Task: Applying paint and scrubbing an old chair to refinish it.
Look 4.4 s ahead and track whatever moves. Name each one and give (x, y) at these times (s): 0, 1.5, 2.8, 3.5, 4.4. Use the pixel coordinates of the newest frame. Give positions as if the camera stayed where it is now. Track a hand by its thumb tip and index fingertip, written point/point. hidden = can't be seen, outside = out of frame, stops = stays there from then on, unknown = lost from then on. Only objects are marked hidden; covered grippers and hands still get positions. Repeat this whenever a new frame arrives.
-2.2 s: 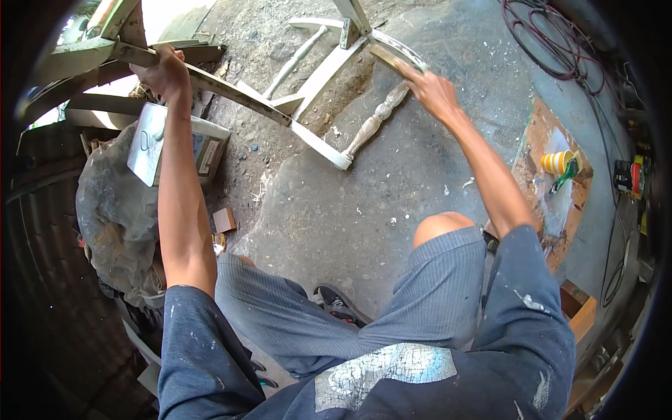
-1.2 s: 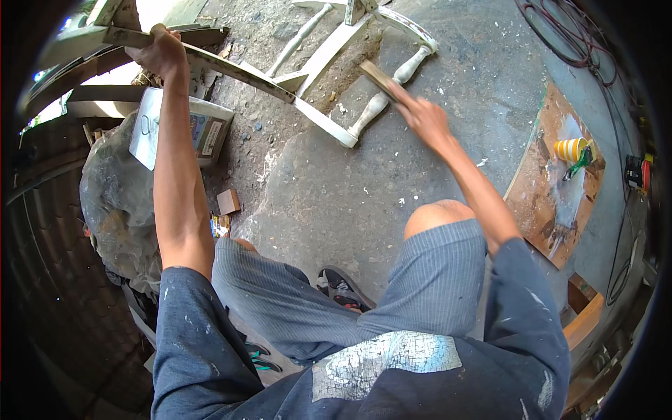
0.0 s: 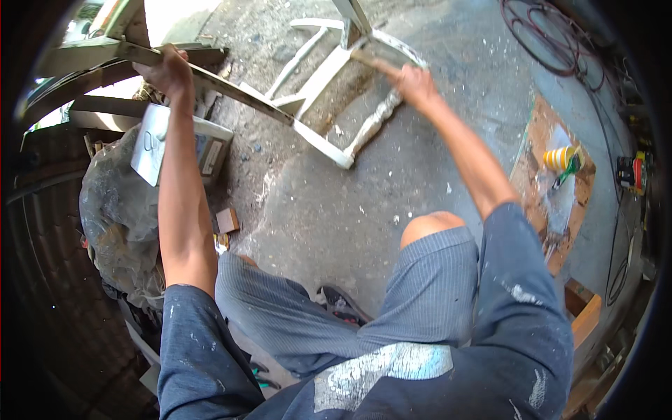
old white wooden chair: (322, 78) (278, 96) (257, 104) (255, 109) (262, 103)
wooden-handled wire brush: (376, 64) (367, 123) (310, 166) (312, 130) (373, 85)
left hand: (161, 46)/(141, 49) (138, 71)/(141, 75) (138, 70)/(116, 64) (137, 73)/(127, 70) (139, 77)/(140, 82)
right hand: (390, 78)/(377, 61) (384, 155)/(377, 127) (325, 175)/(318, 153) (337, 155)/(328, 130) (395, 108)/(377, 88)

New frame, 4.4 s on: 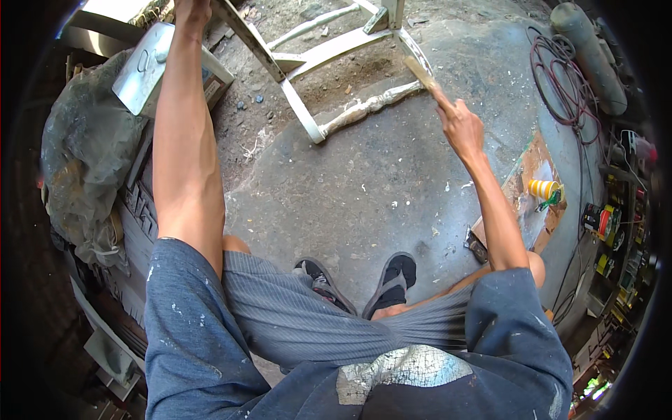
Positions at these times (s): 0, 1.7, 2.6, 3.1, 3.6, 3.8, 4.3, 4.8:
old white wooden chair: (328, 50) (352, 44) (347, 43) (329, 45) (338, 40) (334, 47) (355, 53) (350, 51)
wooden-handled wire brush: (426, 80) (433, 63) (439, 64) (354, 120) (336, 107) (332, 103) (354, 121) (398, 107)
right hand: (437, 107)/(430, 84) (447, 88)/(434, 67) (448, 84)/(437, 66) (368, 147)/(363, 126) (345, 125)/(338, 105) (339, 116)/(330, 96) (356, 148)/(354, 123) (397, 129)/(406, 107)

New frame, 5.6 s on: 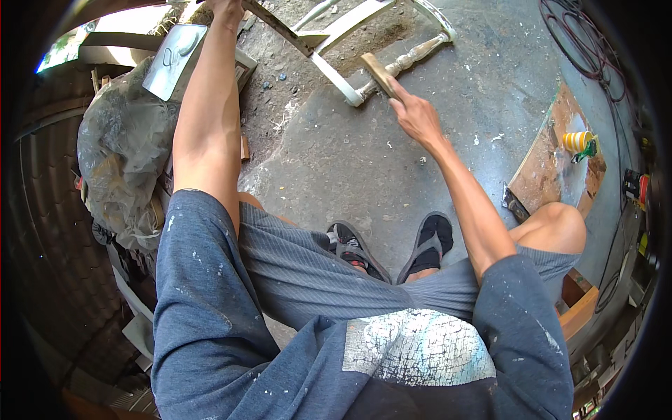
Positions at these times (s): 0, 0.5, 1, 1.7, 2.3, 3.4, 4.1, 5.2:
old white wooden chair: (348, 23) (328, 19) (352, 24) (347, 13) (352, 18) (339, 17) (346, 19) (347, 16)
wooden-handled wire brush: (381, 78) (363, 93) (359, 67) (376, 87) (360, 65) (373, 78) (437, 33) (402, 46)
right hand: (393, 101)/(390, 76) (382, 116)/(377, 93) (368, 82)/(363, 64) (388, 113)/(385, 89) (370, 76)/(363, 61) (391, 92)/(380, 65) (446, 54)/(445, 33) (420, 75)/(415, 56)

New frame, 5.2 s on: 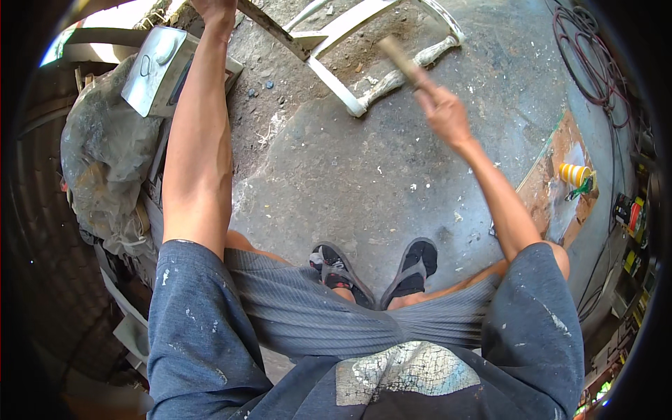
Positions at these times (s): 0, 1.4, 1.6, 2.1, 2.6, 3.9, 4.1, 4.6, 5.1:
old white wooden chair: (344, 25) (327, 28) (327, 29) (326, 25) (327, 31) (317, 29) (327, 29) (327, 27) (314, 32)
wooden-handled wire brush: (402, 61) (346, 109) (358, 95) (332, 81) (350, 100) (396, 57) (378, 83) (378, 58) (366, 89)
right hand: (419, 95)/(415, 74) (354, 141)/(352, 113) (364, 131)/(365, 102) (344, 99)/(337, 80) (363, 128)/(360, 101) (402, 77)/(396, 53) (392, 109)/(384, 81) (390, 79)/(382, 57) (382, 113)/(369, 87)

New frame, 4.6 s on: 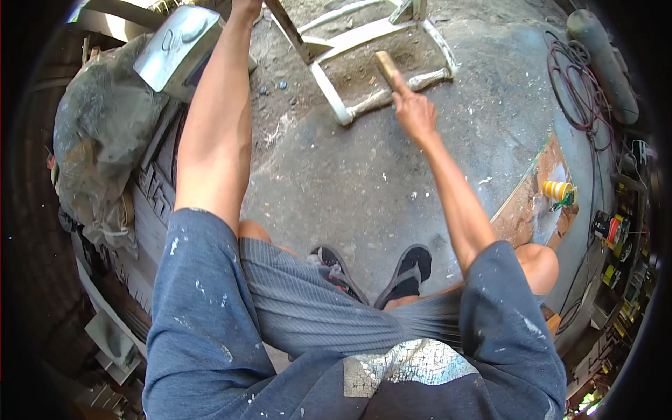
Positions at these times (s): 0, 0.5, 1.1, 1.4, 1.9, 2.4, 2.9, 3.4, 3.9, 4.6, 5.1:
wooden-handled wire brush: (391, 73) (377, 100) (436, 79) (416, 81) (413, 80) (426, 81) (403, 86) (441, 74) (431, 59) (411, 83) (417, 80)
right hand: (399, 94)/(394, 73) (389, 124)/(381, 98) (443, 99)/(434, 78) (428, 104)/(416, 81) (429, 97)/(418, 77) (441, 99)/(431, 76) (417, 109)/(416, 86) (452, 98)/(448, 77) (444, 87)/(435, 67) (430, 107)/(417, 83) (421, 106)/(418, 78)

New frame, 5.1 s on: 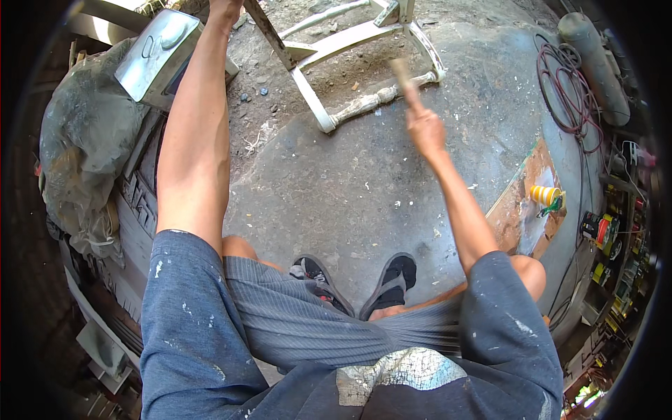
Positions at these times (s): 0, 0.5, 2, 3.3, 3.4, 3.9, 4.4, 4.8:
wooden-handled wire brush: (405, 84) (426, 78) (407, 80) (346, 116) (352, 116) (357, 97) (372, 105) (344, 116)
right hand: (408, 110)/(406, 81) (421, 105)/(416, 76) (408, 108)/(404, 80) (360, 143)/(348, 116) (358, 143)/(354, 114) (358, 125)/(352, 100) (380, 120)/(371, 92) (368, 133)/(358, 109)

